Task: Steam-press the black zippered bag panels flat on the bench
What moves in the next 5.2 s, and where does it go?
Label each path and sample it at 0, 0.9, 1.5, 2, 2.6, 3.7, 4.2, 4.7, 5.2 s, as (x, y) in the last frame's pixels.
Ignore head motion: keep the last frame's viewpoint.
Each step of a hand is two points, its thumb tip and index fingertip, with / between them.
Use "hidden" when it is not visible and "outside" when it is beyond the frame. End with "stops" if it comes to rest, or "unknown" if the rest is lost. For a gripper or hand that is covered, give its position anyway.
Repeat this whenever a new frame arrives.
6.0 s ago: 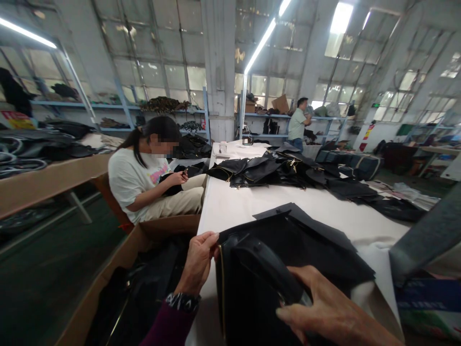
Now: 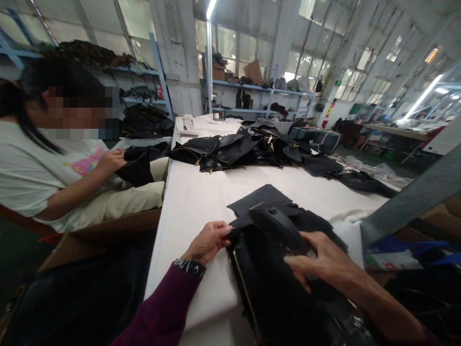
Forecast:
black handheld trimmer with hose: (285, 235) (274, 255) (379, 265) (343, 246) (348, 229) (410, 277) (391, 333) (394, 293) (365, 287)
black zippered bag panel: (275, 279) (278, 291) (280, 284) (275, 279) (279, 273) (259, 240) (249, 243) (251, 241) (242, 250)
left hand: (237, 228)/(227, 234) (240, 229)/(231, 235) (290, 241)/(292, 235) (283, 218)/(282, 216) (282, 218)/(283, 214) (249, 229)/(243, 222) (305, 276)/(307, 279) (303, 272)/(300, 276) (289, 293)/(283, 293)
right hand: (284, 263)/(292, 269) (276, 280)/(278, 276) (377, 286)/(383, 301) (348, 273)/(351, 279) (337, 238)/(344, 245) (412, 305)/(426, 321) outside (397, 330)/(407, 338) (369, 319)/(372, 321)

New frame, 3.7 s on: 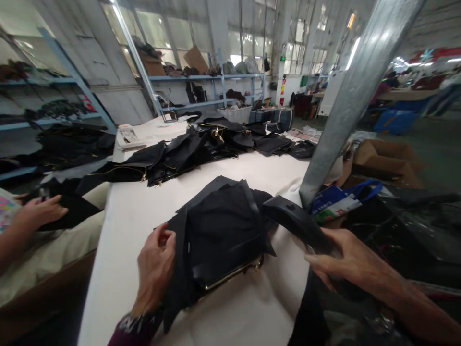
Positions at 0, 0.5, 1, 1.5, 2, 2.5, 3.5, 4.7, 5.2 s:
black handheld trimmer with hose: (306, 231) (309, 278) (303, 247) (286, 249) (273, 256) (269, 234) (276, 250) (250, 254) (252, 265)
black zippered bag panel: (220, 235) (216, 240) (215, 239) (205, 253) (177, 281) (166, 284) (158, 262) (154, 249) (148, 246)
left hand: (181, 236)/(178, 231) (248, 258)/(255, 257) (243, 255)/(246, 258) (227, 281)/(228, 282) (179, 331)/(173, 329) (167, 324)/outside (114, 290)/(84, 314) (154, 292)/(168, 269) (152, 277)/(168, 270)
right hand: (304, 255)/(317, 263) (322, 315)/(315, 289) (303, 277)/(311, 280) (286, 277)/(291, 276) (284, 286)/(289, 283) (269, 257)/(279, 263) (279, 281)/(294, 287) (249, 288)/(266, 290) (255, 308)/(266, 305)

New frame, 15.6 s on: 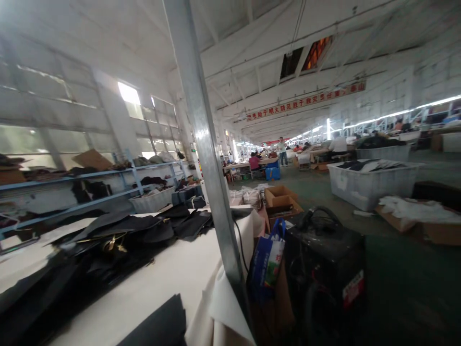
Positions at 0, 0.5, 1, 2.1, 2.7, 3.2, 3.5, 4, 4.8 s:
black zippered bag panel: (157, 327) (157, 327) hidden hidden hidden outside outside outside outside

